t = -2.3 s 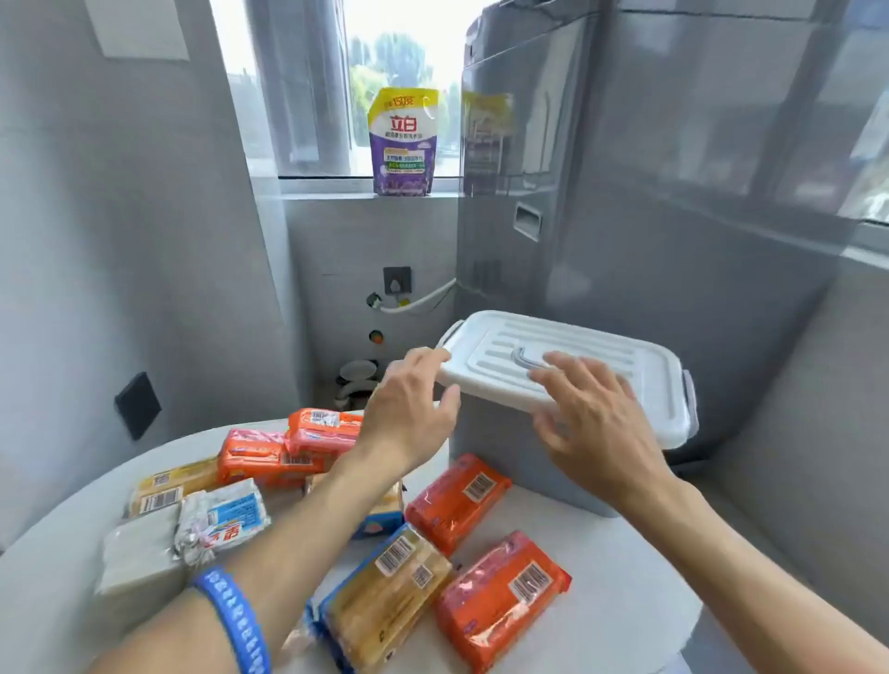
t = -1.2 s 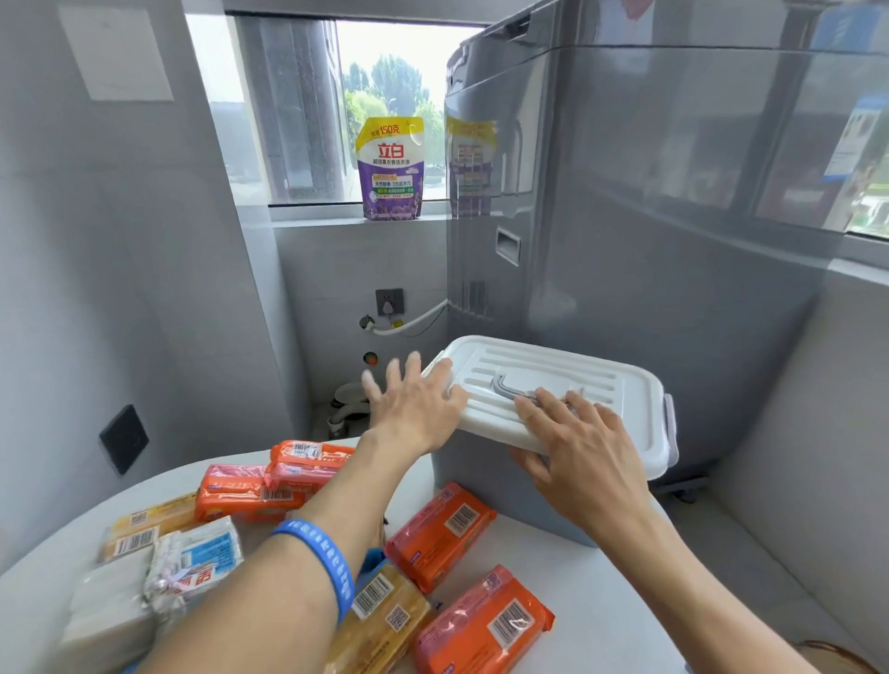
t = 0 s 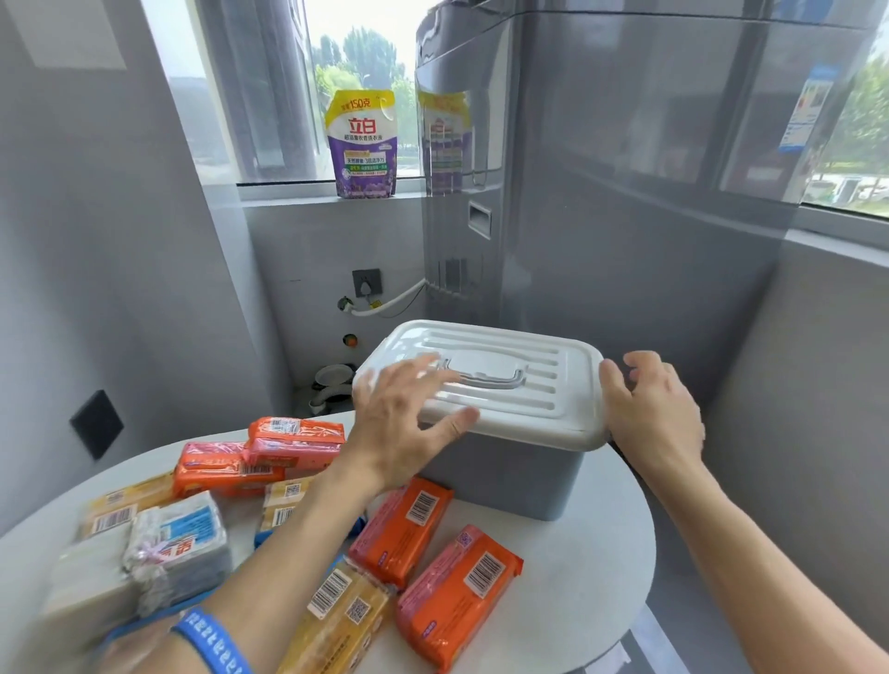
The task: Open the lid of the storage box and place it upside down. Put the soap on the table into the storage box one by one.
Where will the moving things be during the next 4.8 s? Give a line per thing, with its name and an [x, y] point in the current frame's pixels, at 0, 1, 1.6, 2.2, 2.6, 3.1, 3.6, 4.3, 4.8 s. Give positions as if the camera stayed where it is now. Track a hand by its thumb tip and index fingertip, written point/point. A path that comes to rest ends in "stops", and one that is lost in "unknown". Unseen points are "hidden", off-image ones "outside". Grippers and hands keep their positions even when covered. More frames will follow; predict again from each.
white storage box lid: [483, 378] [516, 374] [599, 341] [602, 413] [529, 442] [522, 482] stops
light blue storage box: [493, 470] [492, 469] [500, 418] [351, 312] [365, 309] [448, 353] [520, 402] [537, 398] [537, 398]
left hand: [457, 394]/[436, 360] [426, 377]/[405, 353] [486, 437]/[474, 386] [337, 372]/[344, 348] [351, 366]/[352, 343] [415, 391]/[419, 368] [472, 411]/[468, 366] [421, 398]/[421, 377] [436, 524]/[417, 473]
right hand: [609, 372]/[617, 380] [472, 416]/[489, 368] [544, 374]/[596, 342] [534, 435]/[584, 417] [471, 480]/[517, 437] [634, 418]/[622, 415] [555, 417]/[564, 394] [528, 421]/[533, 407] [478, 640]/[440, 564]

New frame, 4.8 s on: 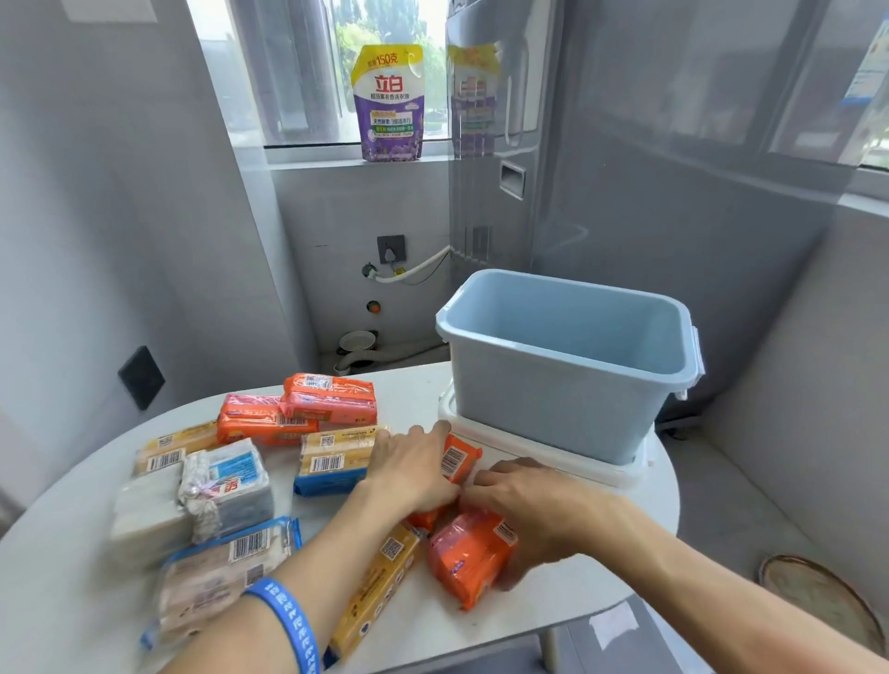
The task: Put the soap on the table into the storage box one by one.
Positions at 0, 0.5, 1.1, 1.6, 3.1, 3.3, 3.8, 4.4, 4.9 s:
orange soap pack: [447, 472] [423, 384] [515, 294] [508, 343] [510, 357] [514, 358] [518, 354] hidden hidden
orange soap pack: [472, 549] [521, 399] [606, 317] [602, 364] [596, 379] [594, 380] hidden hidden hidden
yellow and blue soap pack: [338, 460] [338, 460] [338, 460] [338, 460] [338, 460] [338, 460] [338, 460] [350, 459] [342, 414]
yellow and blue soap pack: [375, 586] [375, 586] [375, 586] [375, 586] [375, 586] [375, 586] [375, 586] [375, 586] [393, 500]
left hand: [464, 476]/[444, 430] [437, 364]/[452, 366] [535, 284]/[521, 275] [495, 353]/[491, 340] [497, 362]/[512, 361] [495, 364]/[510, 358] [507, 360]/[520, 364] [365, 452]/[373, 421] [365, 395]/[364, 400]
right hand: [504, 580]/[467, 512] [512, 392]/[474, 397] [587, 301]/[611, 284] [607, 341]/[607, 342] [603, 386]/[606, 389] [605, 388]/[601, 387] [601, 385]/[576, 395] [421, 488]/[365, 473] [380, 532]/[389, 494]

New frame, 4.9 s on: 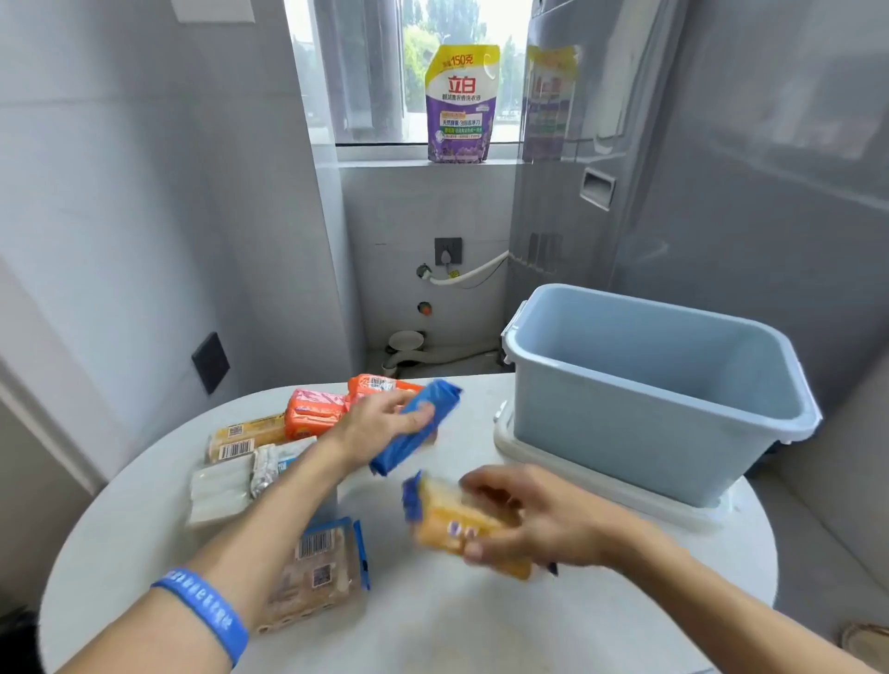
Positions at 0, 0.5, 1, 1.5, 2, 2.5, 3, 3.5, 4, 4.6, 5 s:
yellow and blue soap pack: [415, 425] [517, 289] [578, 357] [586, 364] [578, 369] hidden hidden hidden [569, 364] hidden hidden
yellow and blue soap pack: [469, 525] [669, 308] [645, 374] [637, 384] [622, 386] hidden hidden hidden [631, 384] hidden hidden
orange soap pack: [317, 413] [317, 413] [317, 413] [317, 413] [317, 413] [317, 413] [339, 428] [355, 352] [554, 287] [623, 380] [618, 382]
orange soap pack: [381, 391] [381, 391] [381, 391] [381, 391] [381, 391] [381, 391] [374, 399] [412, 371] [676, 301] [711, 377] [709, 395]
left hand: [438, 407]/[432, 411] [531, 270]/[548, 275] [583, 365]/[560, 354] [557, 343]/[564, 342] [576, 328]/[583, 328] [366, 393]/[371, 372] [334, 433]/[339, 404] [378, 371]/[366, 355] [578, 265]/[568, 273] [620, 362]/[608, 367] [626, 351]/[625, 338]
right hand: [460, 561]/[463, 517] [661, 278]/[631, 295] [628, 380]/[648, 383] [646, 402]/[661, 401] [630, 383]/[624, 367] [453, 362]/[443, 360] [394, 446]/[389, 382] [413, 374]/[410, 365] [659, 269]/[655, 285] [695, 360]/[707, 357] [692, 380]/[681, 372]

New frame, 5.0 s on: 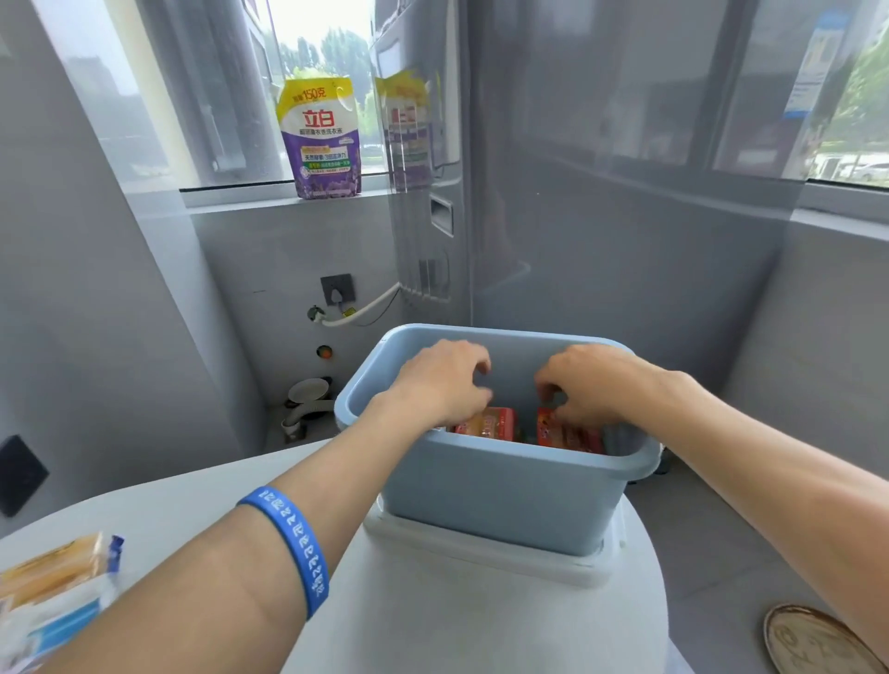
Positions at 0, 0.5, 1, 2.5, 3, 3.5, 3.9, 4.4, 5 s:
orange soap pack: [567, 431] [511, 460] [511, 460] [511, 460] [511, 460] [511, 460] [511, 460] hidden hidden
yellow and blue soap pack: [56, 570] [56, 570] [79, 558] [426, 372] [434, 386] [417, 400] stops
beige soap in clear blue-edged wrapper: outside outside outside [483, 389] [483, 404] stops
white soap bundle in torn wrapper: [53, 625] [53, 625] [53, 625] [53, 625] [53, 625] [53, 625] [53, 625] outside [384, 387]
left hand: [487, 388]/[488, 372] [117, 497]/[116, 462] [45, 595]/[70, 548] [424, 349]/[404, 336] [407, 385]/[424, 350] [391, 419]/[395, 413] [95, 455]/[79, 407] [39, 494]/[5, 429] [205, 359]/[223, 337]
right hand: [559, 410]/[549, 401] [165, 530]/[166, 501] outside [478, 397]/[480, 395] [487, 412]/[515, 407] [488, 402]/[506, 399] [200, 507]/[217, 445] outside/[46, 620] [356, 415]/[400, 411]

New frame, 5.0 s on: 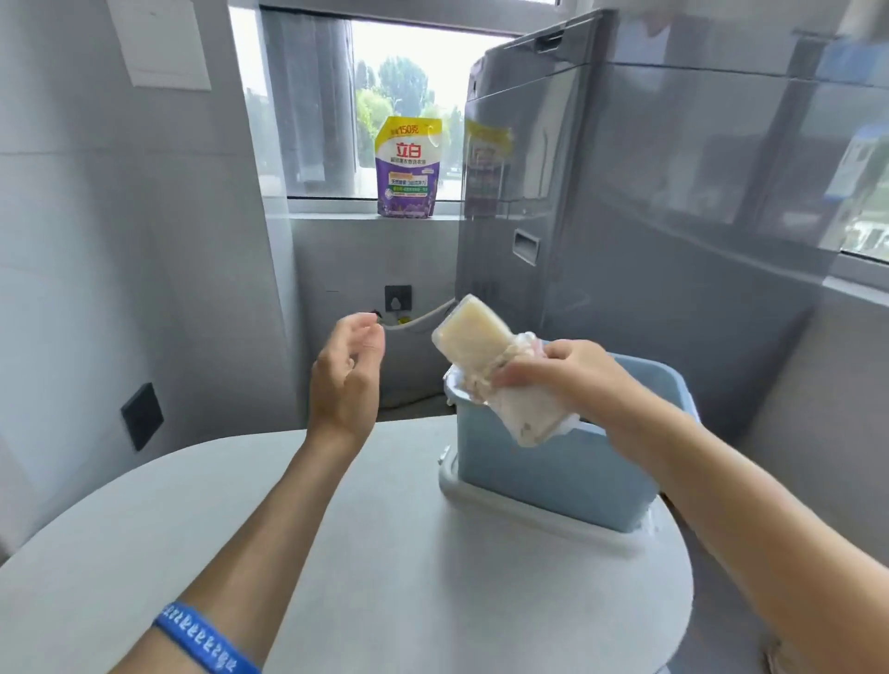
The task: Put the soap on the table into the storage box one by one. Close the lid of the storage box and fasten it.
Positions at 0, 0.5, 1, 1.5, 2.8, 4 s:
white storage box lid: [542, 514] [542, 514] [542, 514] [542, 514] [542, 514] [551, 439]
light blue storage box: [569, 445] [554, 434] [565, 439] [559, 435] [330, 462] [330, 462]
white soap bundle in torn wrapper: [503, 368] [599, 378] [608, 409] [385, 421] stops
left hand: [383, 334]/[386, 321] [516, 421]/[507, 407] [529, 431]/[509, 425] [474, 407]/[471, 395] [232, 456]/[218, 446] [359, 427]/[351, 408]
right hand: [497, 381]/[512, 387] [578, 391]/[622, 371] [614, 403]/[627, 398] [667, 443]/[658, 414] [433, 430]/[427, 413] [529, 448]/[557, 433]

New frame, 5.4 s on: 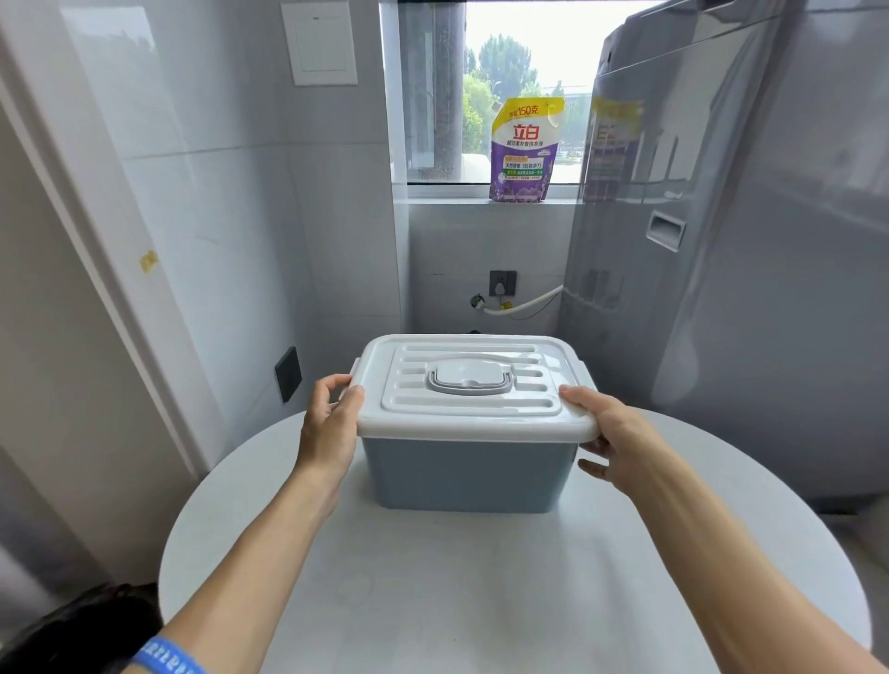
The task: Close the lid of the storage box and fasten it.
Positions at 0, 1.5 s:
left hand: [357, 388]/[358, 381] [377, 397]/[356, 369]
right hand: [552, 396]/[561, 409] [575, 389]/[567, 390]

